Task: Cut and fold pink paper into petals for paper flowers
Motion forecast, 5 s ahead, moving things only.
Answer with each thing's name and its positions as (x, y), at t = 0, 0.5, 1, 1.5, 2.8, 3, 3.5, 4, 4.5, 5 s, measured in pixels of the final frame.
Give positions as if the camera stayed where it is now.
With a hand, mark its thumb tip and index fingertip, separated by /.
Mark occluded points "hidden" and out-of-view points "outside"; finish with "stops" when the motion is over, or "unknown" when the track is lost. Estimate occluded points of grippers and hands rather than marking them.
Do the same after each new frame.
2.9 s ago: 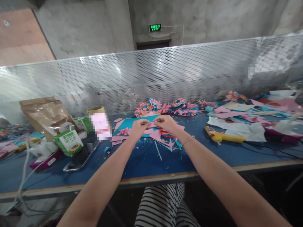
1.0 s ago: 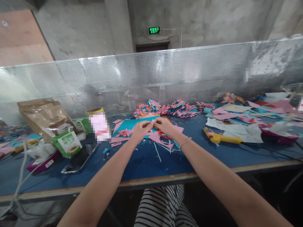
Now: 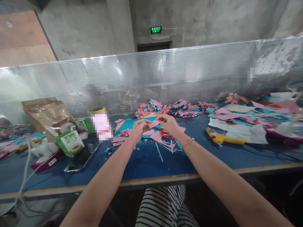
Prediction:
left hand: (149, 124)/(150, 123) (154, 123)/(152, 121) (153, 121)/(152, 118) (154, 122)/(154, 123) (153, 122)/(153, 119) (154, 122)/(153, 120) (153, 122)/(153, 123) (153, 123)/(154, 122) (153, 122)/(152, 122) (156, 123)/(154, 124)

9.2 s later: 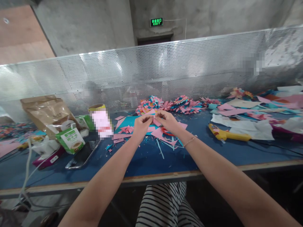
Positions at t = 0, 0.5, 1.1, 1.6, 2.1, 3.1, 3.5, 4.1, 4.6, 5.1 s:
left hand: (154, 119)/(155, 117) (156, 119)/(156, 118) (155, 119)/(155, 118) (156, 120)/(157, 118) (155, 119)/(154, 117) (155, 121)/(150, 121) (153, 118)/(152, 120) (154, 118)/(153, 120) (154, 120)/(152, 122) (155, 119)/(155, 118)

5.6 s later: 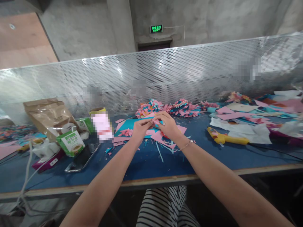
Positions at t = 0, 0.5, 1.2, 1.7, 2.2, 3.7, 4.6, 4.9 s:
right hand: (157, 121)/(153, 121) (156, 121)/(155, 121) (154, 122)/(154, 123) (154, 122)/(155, 125) (153, 124)/(156, 127) (156, 122)/(152, 122) (157, 123)/(152, 125) (158, 124)/(153, 125)

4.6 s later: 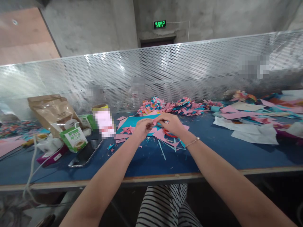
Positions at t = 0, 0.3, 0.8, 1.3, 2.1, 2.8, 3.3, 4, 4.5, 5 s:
right hand: (160, 121)/(155, 123) (160, 122)/(155, 123) (159, 119)/(157, 119) (159, 119)/(160, 118) (158, 120)/(158, 121) stops

